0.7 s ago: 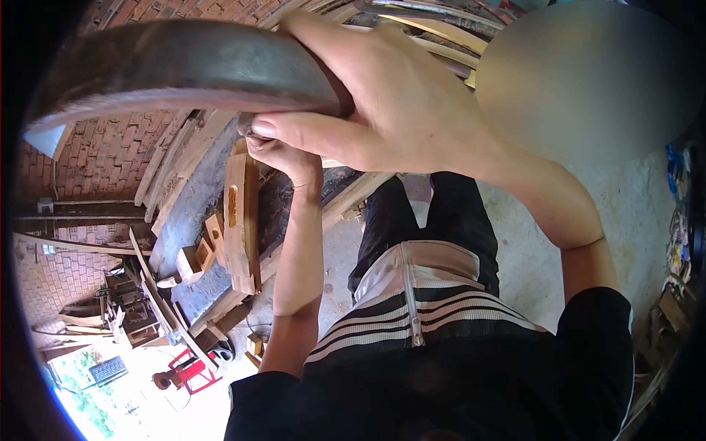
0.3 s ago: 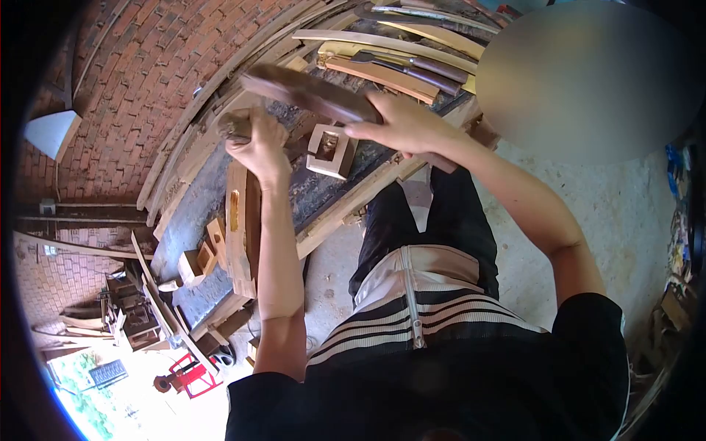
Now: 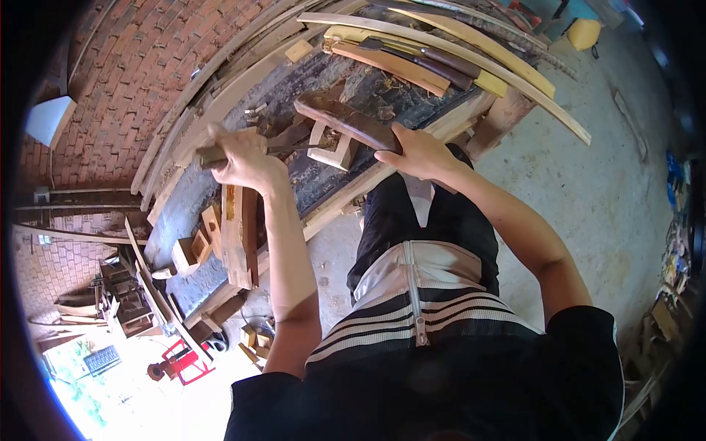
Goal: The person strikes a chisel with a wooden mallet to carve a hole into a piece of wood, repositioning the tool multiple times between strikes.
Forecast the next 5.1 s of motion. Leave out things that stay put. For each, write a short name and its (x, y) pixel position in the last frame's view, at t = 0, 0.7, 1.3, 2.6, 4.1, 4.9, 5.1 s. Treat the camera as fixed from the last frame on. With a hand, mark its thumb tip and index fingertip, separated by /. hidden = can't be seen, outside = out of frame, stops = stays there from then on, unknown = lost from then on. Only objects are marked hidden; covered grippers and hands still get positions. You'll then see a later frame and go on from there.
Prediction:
dark wooden mallet: (370, 131) (371, 131) (303, 97) (371, 132) (288, 115) (323, 94) (369, 124)
wooden-handled chisel: (245, 152) (258, 140) (263, 133) (249, 131) hidden (263, 163) (252, 174)
left hand: (219, 120)/(233, 141) (244, 100)/(253, 127) (274, 100)/(261, 101) (232, 92)/(240, 117) (280, 115)/(253, 114) (247, 128)/(254, 148) (225, 146)/(240, 166)
right hand: (382, 156)/(398, 137) (380, 155)/(398, 139) (328, 133)/(344, 89) (378, 156)/(397, 144) (315, 141)/(322, 98) (332, 133)/(345, 111) (375, 145)/(390, 125)

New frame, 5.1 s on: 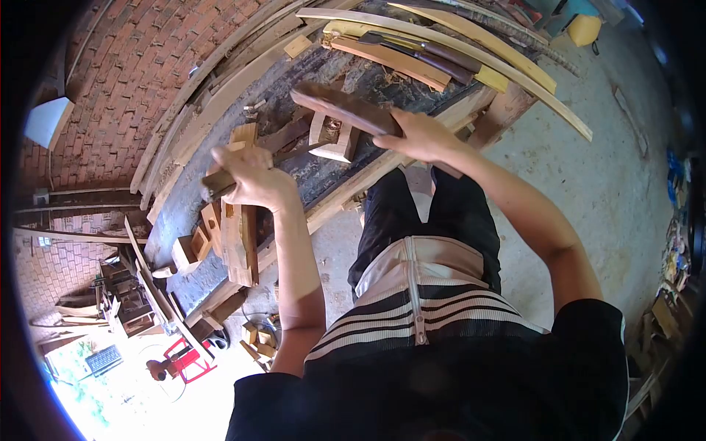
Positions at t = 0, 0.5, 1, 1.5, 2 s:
dark wooden mallet: (370, 119) (371, 125) (325, 48) (271, 82) (364, 123)
wooden-handled chisel: (252, 171) (259, 137) (267, 122) (262, 130) (239, 151)
left hand: (223, 143)/(239, 162) (237, 101)/(249, 124) (265, 82)/(271, 105) (289, 103)/(265, 96) (207, 123)/(226, 148)
right hand: (376, 140)/(391, 120) (383, 150)/(401, 132) (328, 101)/(345, 86) (312, 138)/(325, 86) (369, 145)/(385, 131)

